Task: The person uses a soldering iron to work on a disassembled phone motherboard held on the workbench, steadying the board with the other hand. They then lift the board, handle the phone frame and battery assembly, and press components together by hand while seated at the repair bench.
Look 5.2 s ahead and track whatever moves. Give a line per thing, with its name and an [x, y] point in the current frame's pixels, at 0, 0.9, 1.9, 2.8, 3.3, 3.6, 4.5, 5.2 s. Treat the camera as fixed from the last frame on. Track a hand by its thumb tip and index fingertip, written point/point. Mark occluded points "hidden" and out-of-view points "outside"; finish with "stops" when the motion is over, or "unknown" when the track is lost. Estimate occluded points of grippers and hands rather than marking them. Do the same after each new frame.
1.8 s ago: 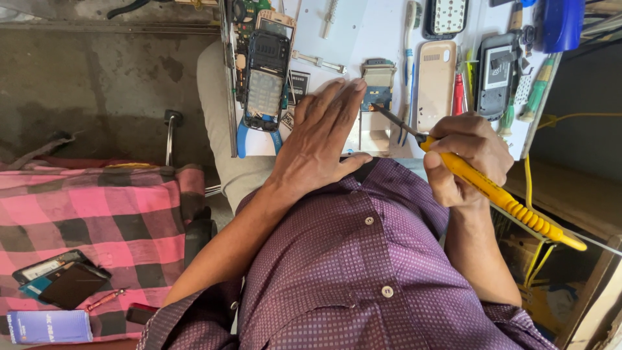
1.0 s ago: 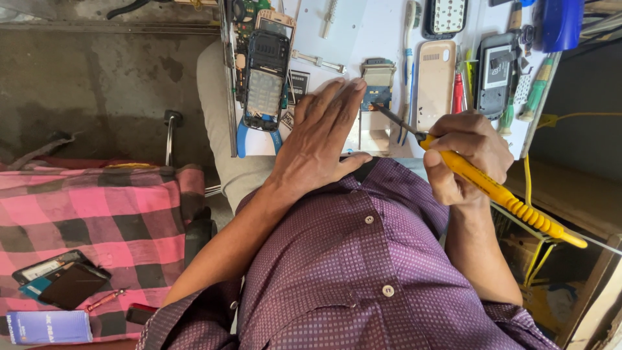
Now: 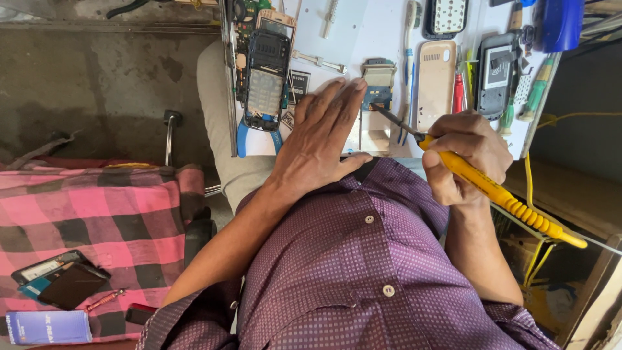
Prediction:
right hand: [426, 146]/[439, 138] [427, 149]/[440, 142] [427, 147]/[440, 142] [425, 150]/[440, 145] [426, 149]/[439, 144] [431, 147]/[446, 139] [444, 154]/[458, 145] [442, 152]/[458, 143]

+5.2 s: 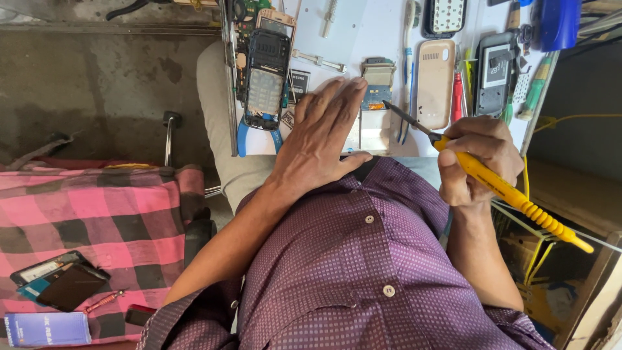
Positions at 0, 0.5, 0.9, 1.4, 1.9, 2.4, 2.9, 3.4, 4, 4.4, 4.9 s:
right hand: [442, 149]/[458, 140] [441, 148]/[457, 138] [442, 147]/[456, 137] [442, 148]/[456, 138] [442, 147]/[453, 138] [440, 145]/[452, 137] [439, 144]/[451, 137] [436, 144]/[450, 136] stops

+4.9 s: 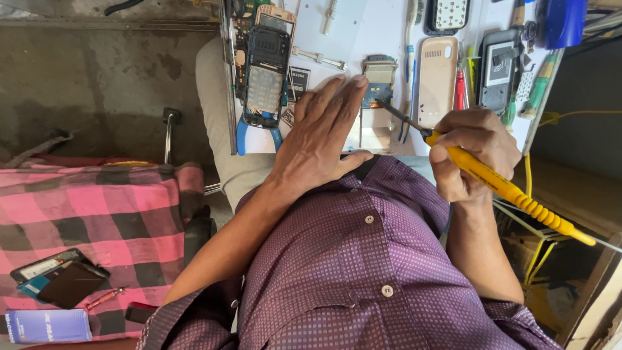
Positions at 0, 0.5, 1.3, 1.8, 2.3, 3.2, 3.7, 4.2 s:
yellow soldering iron: [486, 174] [488, 176] [485, 174] [484, 174] [485, 176] [485, 175] [506, 168] [571, 181]
right hand: [433, 141]/[446, 134] [432, 141]/[446, 135] [430, 140]/[444, 135] [430, 138]/[444, 133] [430, 140]/[443, 132] [428, 137]/[441, 132] [467, 138]/[487, 130] [554, 149]/[568, 148]

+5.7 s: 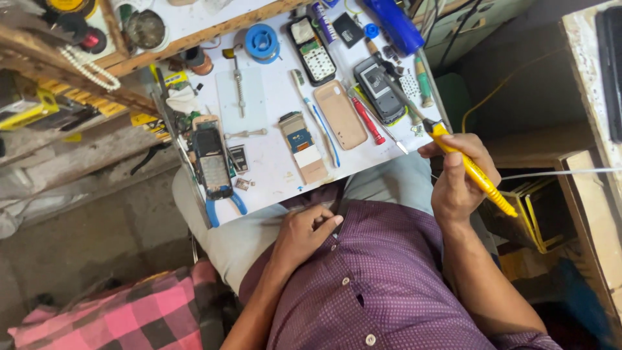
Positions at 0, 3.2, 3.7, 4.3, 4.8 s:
left hand: [340, 218]/[330, 216] [339, 153]/[329, 150] [340, 165]/[330, 150] [317, 216]/[312, 211] [289, 148]/[276, 134]

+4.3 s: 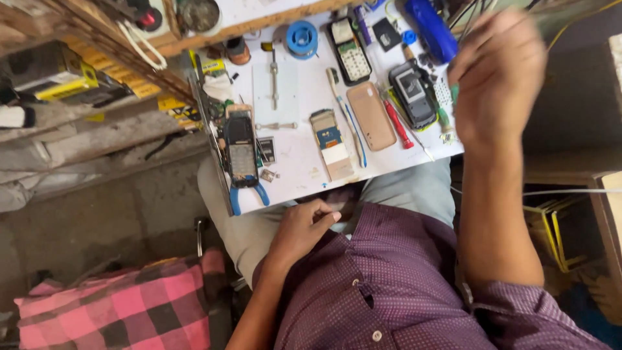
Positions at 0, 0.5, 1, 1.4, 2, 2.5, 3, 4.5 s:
blue phone motherboard with attached display: [330, 143] [330, 143] [330, 143] [327, 138] [329, 104] [328, 106] [325, 116] [325, 142]
left hand: [339, 215]/[333, 210] [322, 145]/[310, 131] [330, 142]/[299, 118] [321, 135]/[304, 117] [318, 98]/[315, 88] [316, 101]/[313, 89] [314, 113]/[311, 100] [312, 144]/[321, 123]
right hand: [506, 32]/[494, 45] [365, 167]/[359, 149] [359, 156]/[350, 125] [361, 151]/[355, 124] [358, 104]/[364, 81] [348, 97]/[348, 80] [344, 106]/[345, 88] [340, 129]/[341, 113]

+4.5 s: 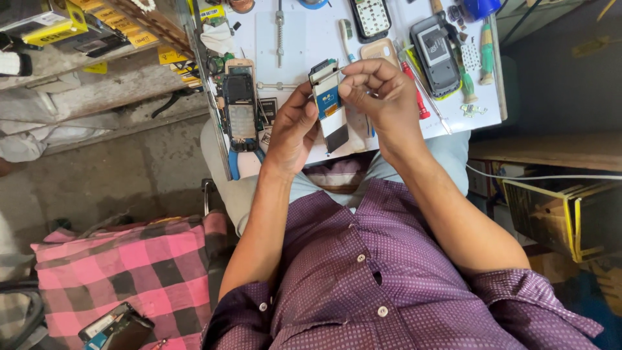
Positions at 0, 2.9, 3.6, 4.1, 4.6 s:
blue phone motherboard with attached display: [329, 105] [309, 98] [307, 102] [307, 97] [312, 102]
small dark cleaning wad: hidden hidden hidden [310, 85] [304, 100]
left hand: [311, 105]/[324, 82] [289, 93]/[313, 83] [285, 94]/[311, 86] [283, 91]/[310, 86] [289, 92]/[314, 93]

